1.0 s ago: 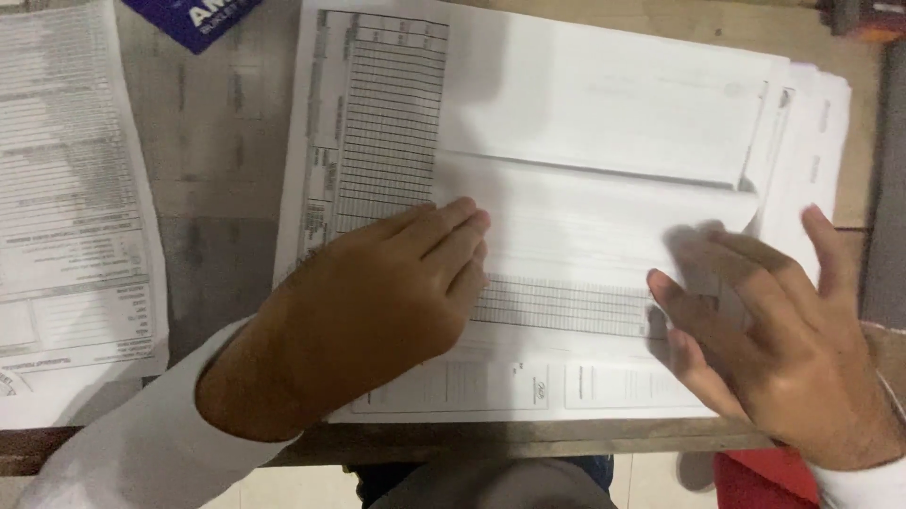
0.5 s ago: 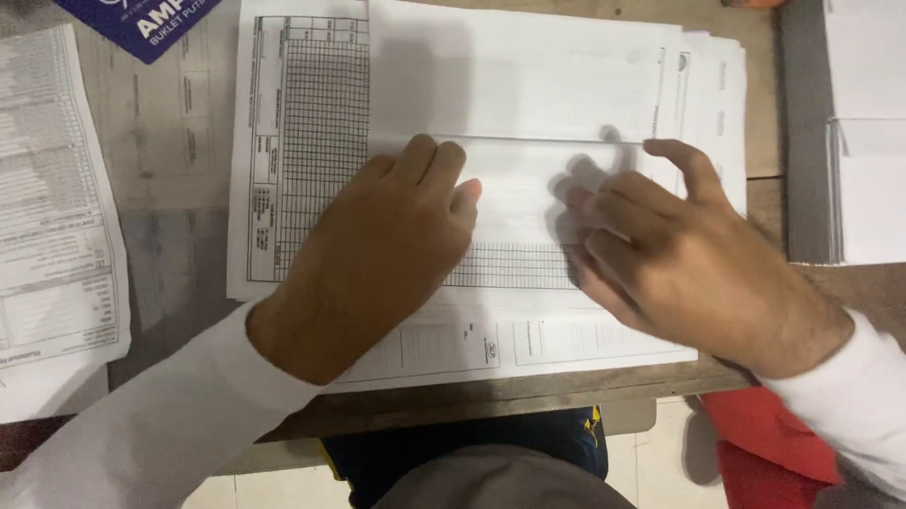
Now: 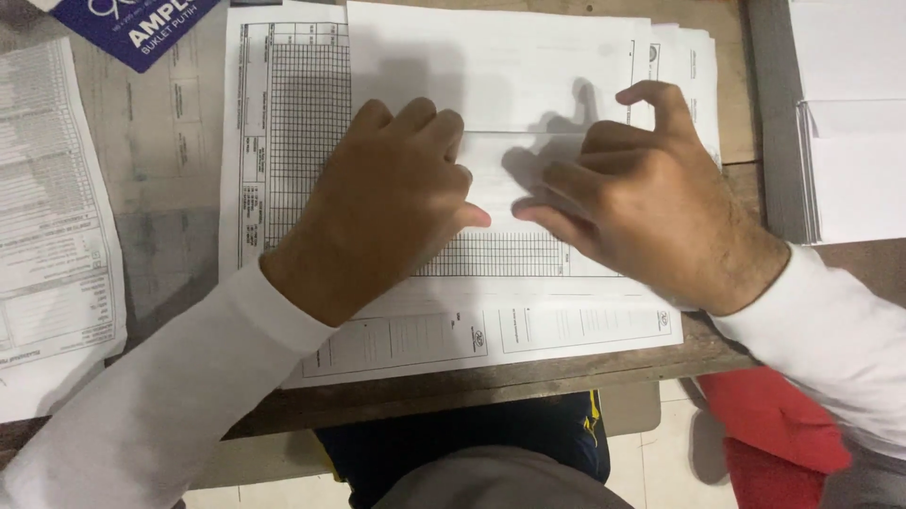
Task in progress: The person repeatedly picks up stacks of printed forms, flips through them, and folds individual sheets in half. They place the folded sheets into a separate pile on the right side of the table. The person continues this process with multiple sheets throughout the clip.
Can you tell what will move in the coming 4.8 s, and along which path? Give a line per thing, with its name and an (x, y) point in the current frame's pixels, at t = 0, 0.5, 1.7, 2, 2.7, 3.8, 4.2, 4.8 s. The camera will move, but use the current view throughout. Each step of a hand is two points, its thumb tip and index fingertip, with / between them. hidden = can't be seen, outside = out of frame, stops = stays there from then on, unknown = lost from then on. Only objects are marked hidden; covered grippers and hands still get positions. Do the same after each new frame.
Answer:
left hand: (486, 232)/(436, 198) (473, 183)/(474, 162) (479, 223)/(474, 126) (477, 226)/(453, 122) (376, 231)/(375, 137) (386, 235)/(387, 121) (392, 228)/(357, 116) (414, 152)/(355, 12)
right hand: (518, 213)/(542, 193) (523, 212)/(499, 158) (530, 217)/(530, 122) (561, 229)/(565, 126) (607, 241)/(600, 134) (600, 240)/(596, 134) (607, 238)/(611, 127) (615, 135)/(654, 4)

